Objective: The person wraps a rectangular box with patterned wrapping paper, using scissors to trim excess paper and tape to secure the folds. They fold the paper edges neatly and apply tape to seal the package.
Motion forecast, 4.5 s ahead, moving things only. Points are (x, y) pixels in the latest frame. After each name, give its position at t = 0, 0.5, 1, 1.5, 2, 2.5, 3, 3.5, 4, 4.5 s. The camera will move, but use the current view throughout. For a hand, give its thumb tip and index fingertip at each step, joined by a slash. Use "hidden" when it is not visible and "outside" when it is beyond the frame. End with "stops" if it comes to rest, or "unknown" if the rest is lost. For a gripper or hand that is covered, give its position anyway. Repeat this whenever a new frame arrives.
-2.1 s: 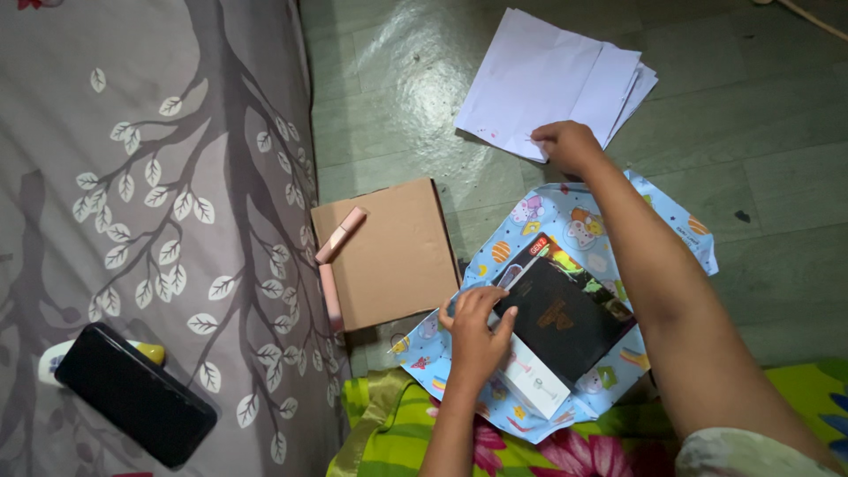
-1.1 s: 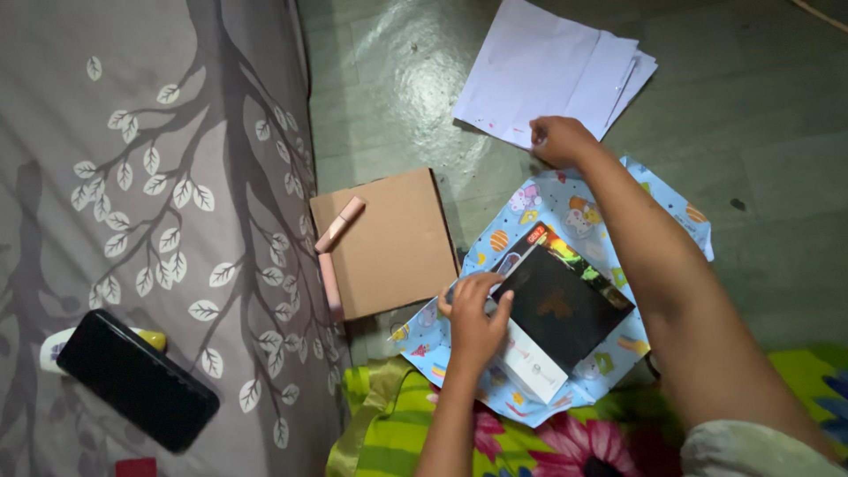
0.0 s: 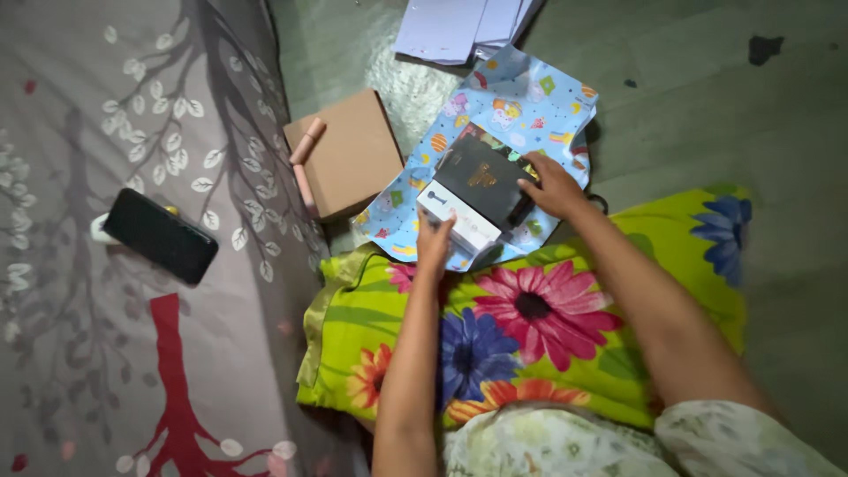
stack of books with black cover: (485, 176) (504, 166) (513, 171) (527, 162) (696, 110) (643, 139) (645, 138) (635, 135) stops
white mini fan box: (458, 220) (476, 201) (477, 190) (477, 189) (478, 190) (481, 191) (479, 187) (468, 181) (516, 172) (623, 150)
left hand: (453, 220)/(426, 206) (476, 214)/(451, 194) (496, 215)/(449, 189) (494, 216)/(456, 186) (494, 215)/(457, 183) (498, 215)/(461, 184) (505, 217)/(458, 185) (492, 209)/(463, 196) (527, 204)/(509, 182) (624, 217)/(597, 170)
right hand: (521, 184)/(529, 156) (534, 189)/(542, 166) (534, 196)/(553, 169) (554, 177)/(563, 162) (706, 138)/(716, 135) (665, 159)/(670, 151) (653, 164)/(679, 154) (535, 214)/(541, 183) (534, 205)/(534, 182) (626, 171)/(630, 161)

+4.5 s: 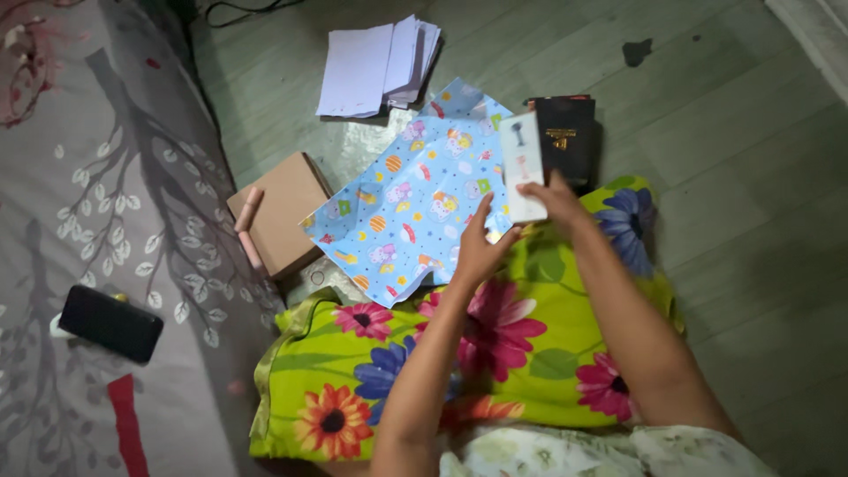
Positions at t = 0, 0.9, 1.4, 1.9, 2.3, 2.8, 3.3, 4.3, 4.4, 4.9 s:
white mini fan box: (523, 167) (566, 128) (554, 143) stops
blue patterned wrapping paper: (419, 191) (419, 191) (413, 201) (412, 199) (388, 206) (400, 199) (363, 212) (353, 213) (358, 211) (415, 198)
left hand: (518, 231)/(489, 192) (494, 232)/(464, 201) (356, 266)/(328, 257) (369, 282)/(352, 268) (339, 294)/(324, 272) (348, 290)/(335, 265) (371, 275)/(358, 254) (356, 246)/(362, 233) (346, 241)/(362, 225) (446, 195)/(442, 177)
right hand: (522, 187)/(530, 175) (559, 165)/(590, 120) (491, 218)/(490, 183) (495, 228)/(491, 195) (478, 214)/(506, 175) (488, 189)/(494, 198) (442, 247)/(416, 234) (409, 277)/(404, 222) (418, 250)/(415, 203) (471, 157)/(466, 150)

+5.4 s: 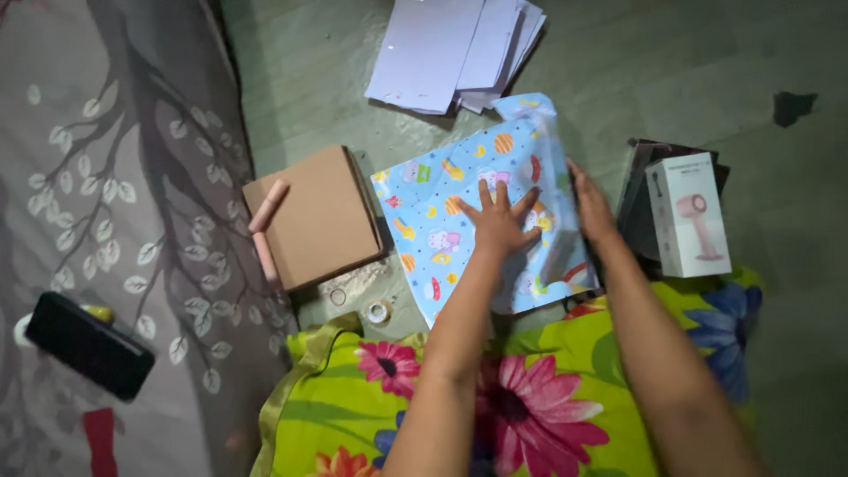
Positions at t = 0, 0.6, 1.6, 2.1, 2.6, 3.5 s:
left hand: (535, 235)/(530, 196) (553, 203)/(542, 170) (473, 165)/(465, 146) (536, 191)/(535, 156) (549, 187)/(558, 150) (516, 262)/(511, 212)
right hand: (580, 175)/(568, 160) (566, 189)/(572, 161) (529, 212)/(542, 170) (525, 218)/(542, 172) (519, 220)/(548, 173) (515, 226)/(543, 171)

